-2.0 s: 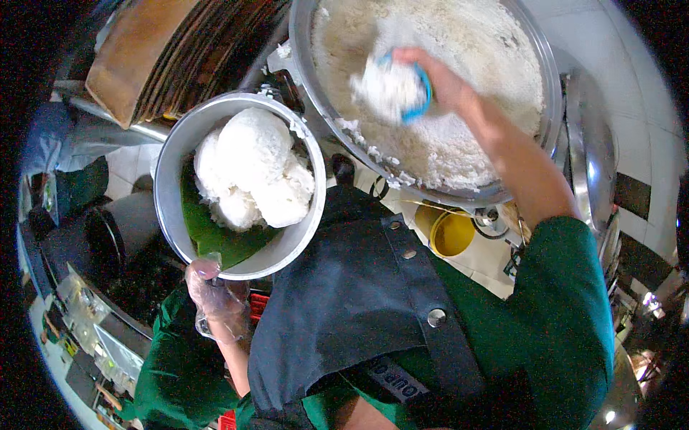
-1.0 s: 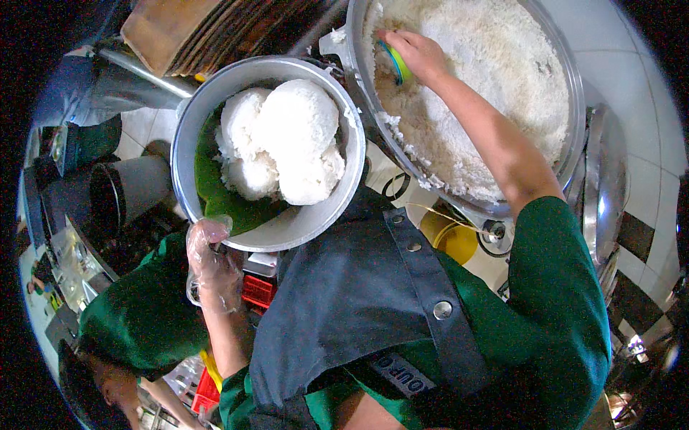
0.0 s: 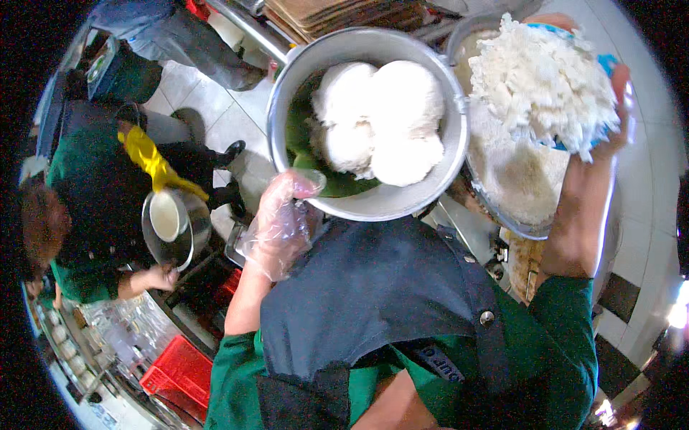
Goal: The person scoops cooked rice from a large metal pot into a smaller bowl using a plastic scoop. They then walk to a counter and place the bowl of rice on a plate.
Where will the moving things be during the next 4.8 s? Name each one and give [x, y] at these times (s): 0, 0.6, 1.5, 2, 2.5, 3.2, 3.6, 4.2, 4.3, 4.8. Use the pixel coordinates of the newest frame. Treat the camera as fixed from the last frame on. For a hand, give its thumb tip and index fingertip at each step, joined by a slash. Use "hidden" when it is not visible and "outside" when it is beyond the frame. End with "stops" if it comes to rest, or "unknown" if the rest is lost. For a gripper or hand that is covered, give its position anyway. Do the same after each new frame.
metal bowl filled with rice: [368, 125] [438, 107] [383, 93] [403, 90] [401, 89] [393, 93] [390, 90] [403, 93] [397, 92] [381, 90]
blue and green plastic scoop: [560, 86] [561, 33] [540, 143] [560, 129] [541, 192] [547, 133] [529, 168] [531, 134] [510, 128] [532, 100]
left hand: [301, 180]/[304, 183] [377, 137]/[377, 139] [312, 132]/[315, 112] [324, 116]/[340, 99] [326, 110]/[338, 96] [317, 119]/[310, 123] [312, 122]/[316, 106] [329, 126]/[330, 104] [324, 127]/[323, 103] [310, 138]/[304, 147]
right hand: [602, 80]/[579, 64] [552, 24]/[572, 9] [531, 134]/[545, 133] [549, 133]/[563, 129] [527, 183]/[545, 181] [542, 134]/[553, 132] [518, 159]/[534, 155] [514, 124]/[528, 127] [505, 127]/[521, 125] [527, 101]/[540, 99]

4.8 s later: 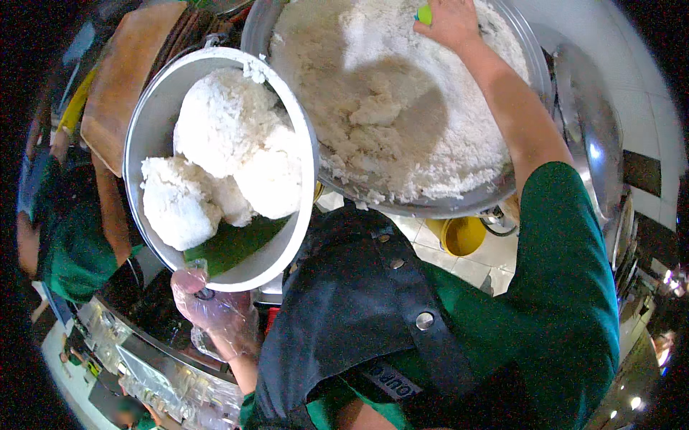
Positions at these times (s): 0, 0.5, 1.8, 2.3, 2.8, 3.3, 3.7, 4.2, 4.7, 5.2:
metal bowl filled with rice: [221, 169] [218, 173] [236, 154] [236, 146] [213, 159] [194, 146] [225, 140] [226, 142] [237, 141] [237, 147]
blue and green plastic scoop: [425, 16] outside [372, 128] [406, 145] [201, 129] [179, 263] [492, 2] [458, 51] [461, 116] [487, 124]
left hand: [192, 276]/[194, 283] [206, 276]/[195, 282] [215, 261]/[208, 270] [219, 242]/[215, 244] [211, 234]/[217, 237] [210, 228]/[215, 234] [186, 231]/[196, 229] [181, 254]/[187, 224] [187, 237]/[193, 214] [184, 238]/[191, 215]
right hand: [420, 21]/[436, 9] [392, 10]/outside [358, 137]/[354, 112] [383, 120]/[377, 123] [228, 160]/[205, 42] [141, 279]/[166, 204] outside [450, 60]/[466, 46] [432, 112]/[452, 106] [467, 97]/[493, 100]

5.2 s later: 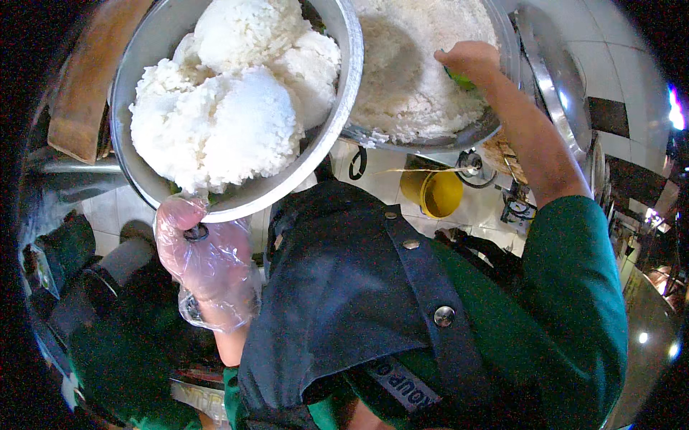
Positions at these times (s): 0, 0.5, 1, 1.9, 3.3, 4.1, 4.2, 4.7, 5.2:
metal bowl filled with rice: [237, 97] [242, 105] [249, 112] [209, 140] [263, 149] [272, 182] [269, 182] [265, 204] [279, 242]
blue and green plastic scoop: [460, 77] [449, 82] [414, 104] [359, 81] [478, 46] [259, 149] [195, 156] [441, 31] outside
left hand: [180, 209]/[184, 183] [187, 216]/[194, 219] [193, 248]/[195, 218] [192, 262]/[176, 212] [251, 248]/[258, 250] [232, 254]/[238, 217] [238, 258]/[242, 221] [265, 244]/[258, 198] [302, 281]/[303, 275]
right hand: [438, 55]/[462, 56] [427, 59]/[450, 64] [392, 89]/[404, 87] [328, 60]/[317, 65] outside [210, 195]/[250, 85] [140, 255]/[234, 84] unknown

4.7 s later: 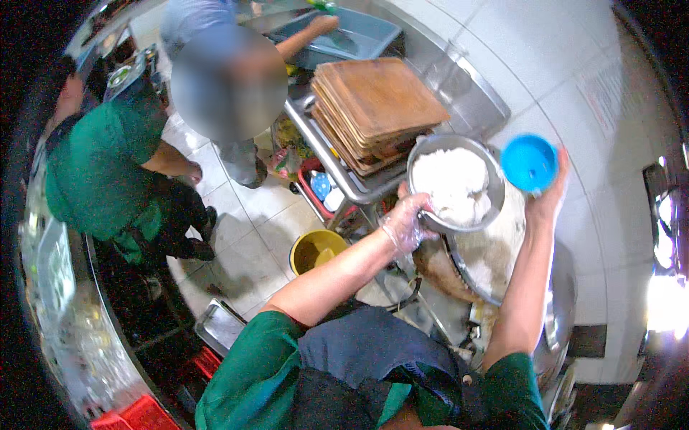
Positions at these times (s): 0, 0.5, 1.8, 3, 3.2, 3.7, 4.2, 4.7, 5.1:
metal bowl filled with rice: [455, 183] [446, 201] [533, 339] [524, 271] hidden hidden hidden hidden hidden
blue and green plastic scoop: [530, 163] [518, 154] outside [395, 10] [399, 11] [419, 3] [492, 16] [489, 22] [472, 25]
metal bowl lined with banana leaf: hidden hidden [576, 391] hidden hidden [353, 4] outside [401, 4] outside
left hand: [430, 201]/[430, 191] [418, 242]/[421, 240] [526, 320]/[505, 346] unknown
right hand: [564, 155]/[549, 145] [537, 152]/[516, 152] outside outside/[387, 8] outside/[388, 9] outside/[415, 2] [505, 13]/[497, 16] [497, 16]/[496, 23] [476, 18]/[474, 26]

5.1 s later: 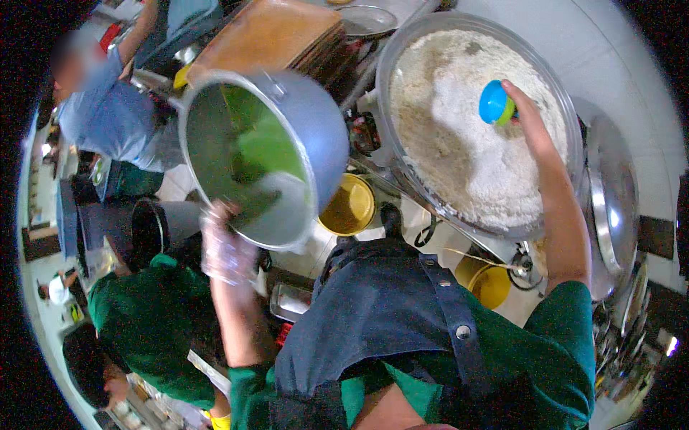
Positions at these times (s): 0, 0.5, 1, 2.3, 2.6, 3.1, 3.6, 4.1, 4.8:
blue and green plastic scoop: [497, 103] [508, 97] [483, 80] [465, 92] [451, 100] [433, 114] [414, 154] [440, 215] [382, 20]
metal bowl lined with banana leaf: [262, 159] [225, 51] [221, 92] stops
left hand: [226, 210]/[233, 191] [187, 75]/[189, 84] [373, 147]/[345, 127] [344, 154]/[346, 168] [343, 155]/[348, 172] [336, 161]/[341, 179] [341, 158]/[349, 178] [334, 158]/[348, 175] [348, 151]/[359, 158]
right hand: [507, 83]/[500, 86] [517, 79]/[514, 87] [471, 76]/[490, 69] [454, 83]/[472, 84] [439, 90]/[458, 91] [422, 106]/[436, 103] [405, 160]/[412, 140] [424, 201]/[432, 196] outside

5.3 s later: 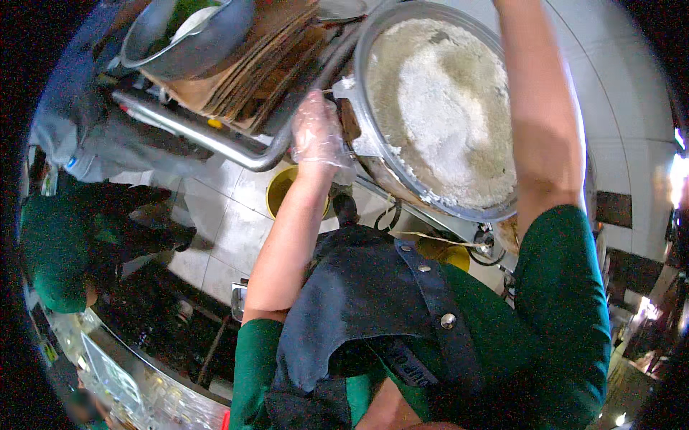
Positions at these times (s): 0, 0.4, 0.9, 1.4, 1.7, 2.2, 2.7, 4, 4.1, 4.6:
blue and green plastic scoop: [444, 38] [459, 70] [425, 49] [381, 86] [413, 153] [448, 74] [432, 111] [481, 145] [487, 115] [474, 159]
left hand: [317, 93]/[326, 109] [310, 93]/[321, 110] [308, 96]/[317, 113] [310, 96]/[318, 114] [308, 96]/[317, 117] [304, 95]/[312, 114] stops

